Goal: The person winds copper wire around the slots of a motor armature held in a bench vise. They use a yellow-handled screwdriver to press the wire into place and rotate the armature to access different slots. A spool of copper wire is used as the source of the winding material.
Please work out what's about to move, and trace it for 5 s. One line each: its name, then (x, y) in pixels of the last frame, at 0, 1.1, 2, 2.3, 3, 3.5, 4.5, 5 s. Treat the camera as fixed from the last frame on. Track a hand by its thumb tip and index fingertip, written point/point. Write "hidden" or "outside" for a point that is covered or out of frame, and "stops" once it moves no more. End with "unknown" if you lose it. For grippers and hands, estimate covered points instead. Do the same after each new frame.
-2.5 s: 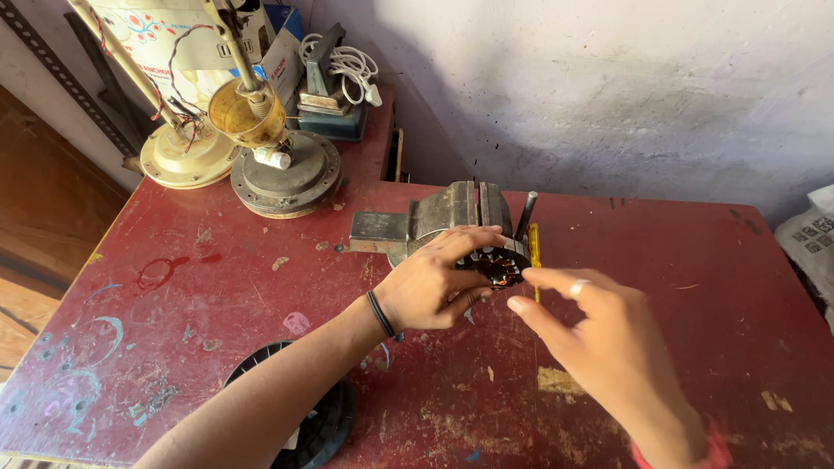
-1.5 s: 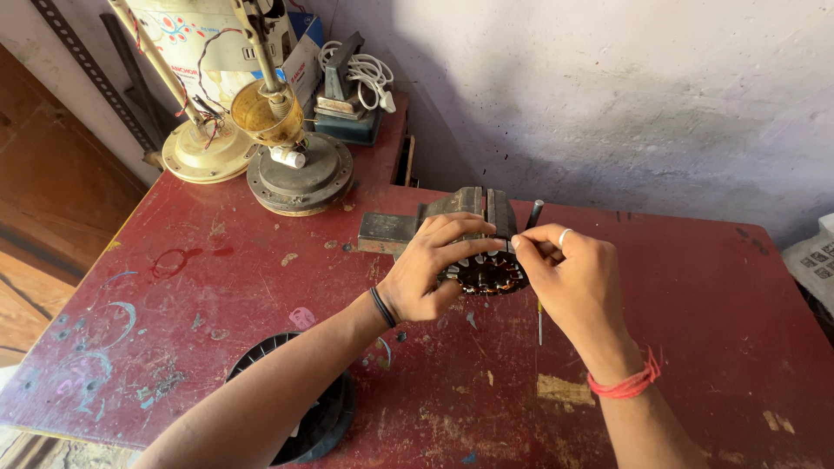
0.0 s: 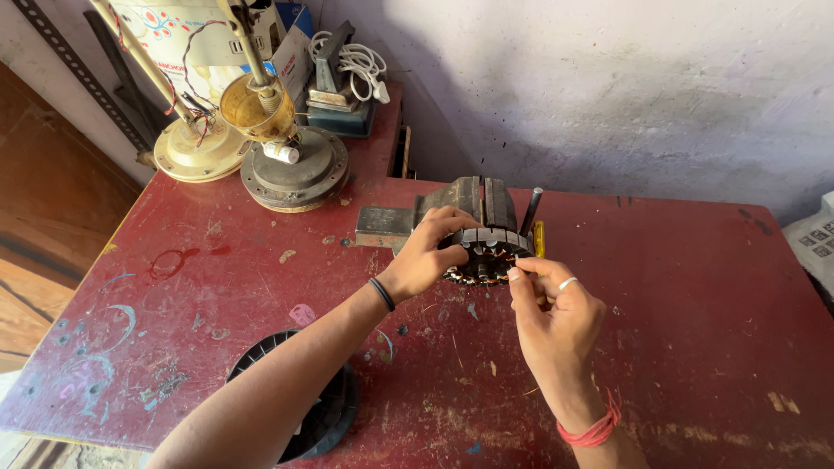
thin copper wire strand: (513, 264) (495, 310) (493, 319) (488, 338) (479, 368) (478, 387) (474, 381) (470, 375)
left hand: (460, 259)/(479, 234) (463, 257)/(475, 234) (471, 264)/(480, 232) (486, 259)/(488, 225) (471, 257)/(480, 214) (471, 270)/(500, 237) (456, 267)/(464, 212) (419, 266)/(463, 244)
right hand: (515, 272)/(520, 262) (497, 317)/(502, 300) (501, 342)/(493, 329) (491, 362)/(482, 357) (486, 372)/(479, 370) (490, 379)/(483, 377) (486, 380)/(482, 378) (481, 378)/(476, 376)

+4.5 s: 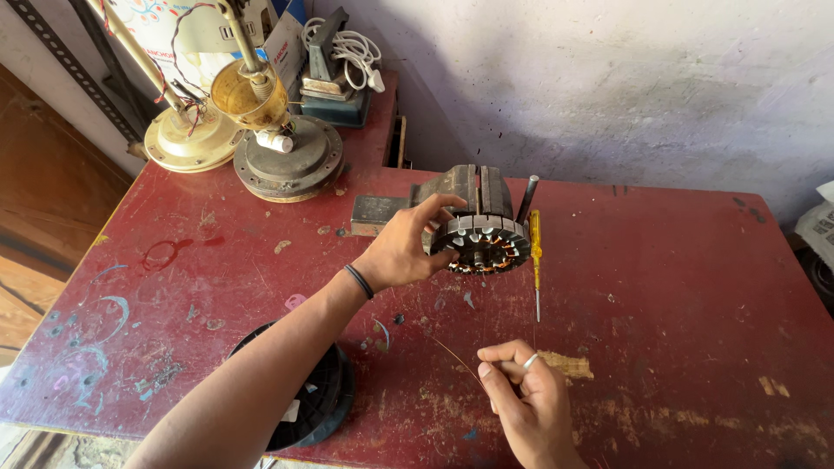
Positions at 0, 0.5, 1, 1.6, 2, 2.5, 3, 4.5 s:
thin copper wire strand: (472, 367) (468, 361) (467, 354) (526, 258) (514, 213) (504, 220) (505, 221) (512, 249)
left hand: (454, 254)/(462, 199) (418, 252)/(461, 231) (437, 272)/(494, 245) (485, 261)/(490, 241) (478, 242)/(498, 214) (463, 250)/(479, 206) (479, 242)/(482, 213) (468, 245)/(488, 222)
right hand: (484, 366)/(480, 364) (479, 364)/(474, 362) (475, 367)/(471, 365) (537, 287)/(527, 293) (528, 238)/(523, 243) (520, 235)/(515, 237) (519, 239)/(514, 239) (519, 251)/(519, 267)

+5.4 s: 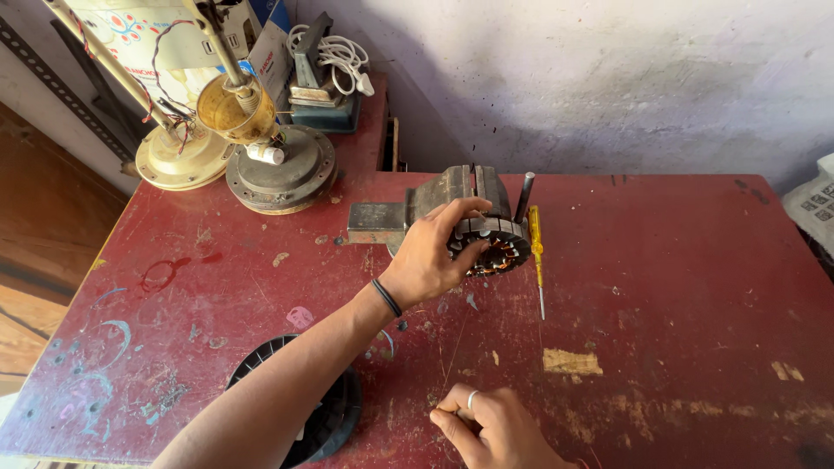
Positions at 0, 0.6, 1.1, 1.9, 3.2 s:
thin copper wire strand: (451, 365) (462, 385) (512, 339) (506, 204) (486, 333)
left hand: (486, 246)/(489, 201) (480, 267)/(477, 257) (476, 241)/(458, 227) (466, 246)/(476, 207) (463, 244)/(475, 209)
right hand: (439, 417)/(447, 426) (473, 417)/(476, 426) (554, 273)/(547, 279) (531, 237)/(527, 241) (486, 363)/(486, 375)

